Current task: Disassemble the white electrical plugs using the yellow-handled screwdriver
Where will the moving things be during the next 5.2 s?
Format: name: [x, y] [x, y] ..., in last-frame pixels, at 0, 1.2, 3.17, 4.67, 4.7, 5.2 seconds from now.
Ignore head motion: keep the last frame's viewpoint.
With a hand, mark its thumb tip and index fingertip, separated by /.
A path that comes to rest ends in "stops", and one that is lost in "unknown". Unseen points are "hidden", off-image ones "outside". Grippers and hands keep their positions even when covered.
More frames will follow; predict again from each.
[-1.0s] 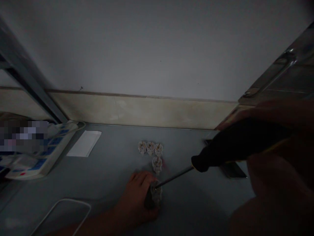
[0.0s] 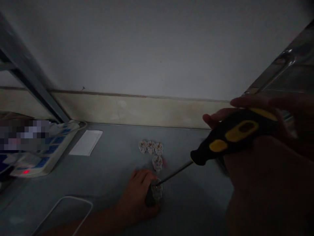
left hand: [153, 205]/[158, 182] [154, 205]/[158, 183] [156, 207]/[157, 184] [157, 208]/[157, 185] stops
right hand: [249, 133]/[270, 104] [242, 129]/[249, 108] unknown

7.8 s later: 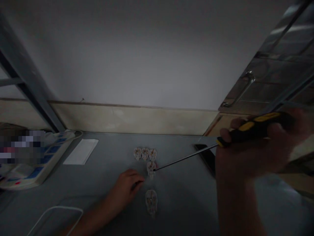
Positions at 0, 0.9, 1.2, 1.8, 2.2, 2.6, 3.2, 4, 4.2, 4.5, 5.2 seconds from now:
yellow and black screwdriver: [221, 142] [162, 180] [157, 178] stops
white plug with clear shell: [152, 201] [152, 201] [152, 201] [150, 200] [149, 205] [153, 197] [154, 209] [142, 217] [149, 214] [150, 212] [146, 216]
brass plug pin: hidden hidden hidden hidden hidden hidden hidden hidden [148, 207] [146, 188] [146, 186]
left hand: [141, 181]/[145, 185] [134, 187]/[136, 188] [131, 186]/[135, 186] [145, 222]/[146, 187] [147, 226]/[148, 191] [122, 214]/[129, 185] [154, 221]/[153, 195] [149, 220]/[148, 200] [152, 222]/[148, 200] [151, 224]/[149, 199] [148, 222]/[150, 199]
right hand: [268, 130]/[290, 114] [182, 181]/[183, 172] [185, 184]/[185, 174] [147, 198]/[149, 195] [145, 208]/[148, 201] [154, 189]/[149, 186] [160, 193]/[151, 190] [143, 213]/[140, 214] [157, 206]/[153, 208] [152, 185]/[149, 188] [152, 204]/[147, 206]

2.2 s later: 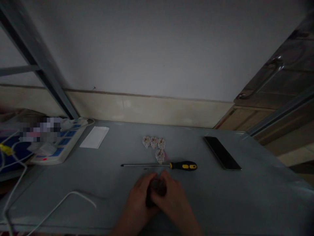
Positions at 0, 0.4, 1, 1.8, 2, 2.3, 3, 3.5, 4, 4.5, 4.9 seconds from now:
white plug with clear shell: [158, 187] [163, 181] [163, 191] [153, 197] [159, 195] [160, 193] [156, 197] [158, 195] [156, 190] [158, 195] [160, 196]
brass plug pin: hidden hidden hidden hidden [160, 187] [157, 172] stops
brass plug pin: hidden hidden hidden hidden hidden hidden hidden [164, 183] [165, 178] stops
left hand: [156, 205]/[158, 175] [134, 193]/[140, 169] [163, 201]/[163, 179] [159, 200]/[159, 182] [161, 202]/[158, 183] [161, 204]/[159, 182] [158, 202]/[160, 182] [156, 200]/[159, 184] [155, 197]/[156, 182] [156, 198]/[158, 184] [157, 200]/[161, 183]
right hand: [155, 189]/[157, 184] [163, 174]/[159, 172] [171, 178]/[160, 175] [155, 193]/[152, 193] [169, 187]/[165, 188] [162, 170]/[158, 173] [161, 187]/[157, 188] [169, 180]/[168, 184] [170, 180]/[168, 180] [165, 188]/[161, 193] [170, 171]/[166, 174]

